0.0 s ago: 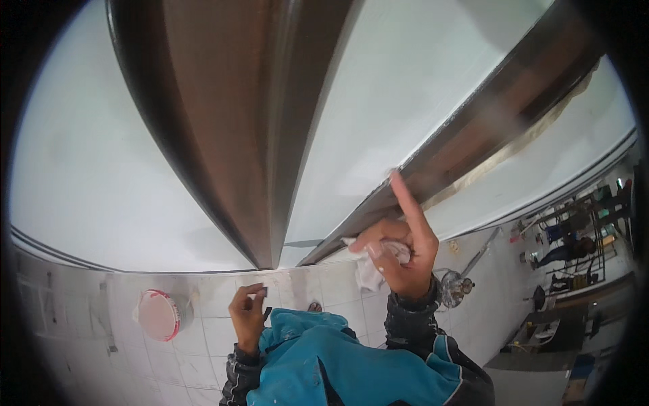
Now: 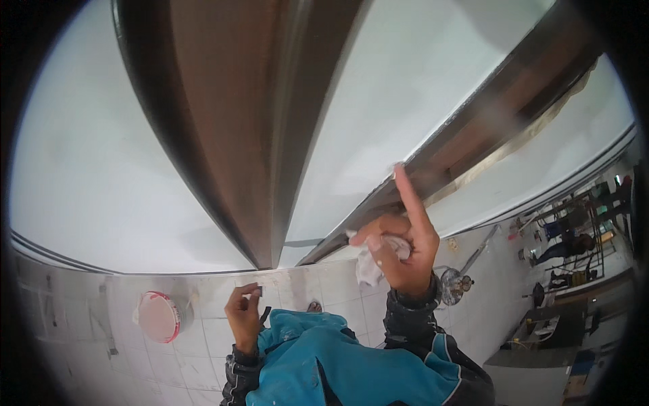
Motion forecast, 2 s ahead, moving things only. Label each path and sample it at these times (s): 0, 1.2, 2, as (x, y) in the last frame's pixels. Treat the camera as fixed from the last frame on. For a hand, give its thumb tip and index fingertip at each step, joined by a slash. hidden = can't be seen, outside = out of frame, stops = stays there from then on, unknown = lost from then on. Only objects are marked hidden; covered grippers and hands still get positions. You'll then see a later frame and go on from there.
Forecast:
crumpled white cloth: (376, 261) (308, 317) (291, 312)
small dark scraper blade: (258, 291) (295, 295) (362, 249)
left hand: (258, 293)/(257, 288) (288, 297)/(287, 294) (295, 306)/(297, 306)
right hand: (373, 232)/(393, 169) (294, 306)/(297, 292) (367, 258)/(371, 253)

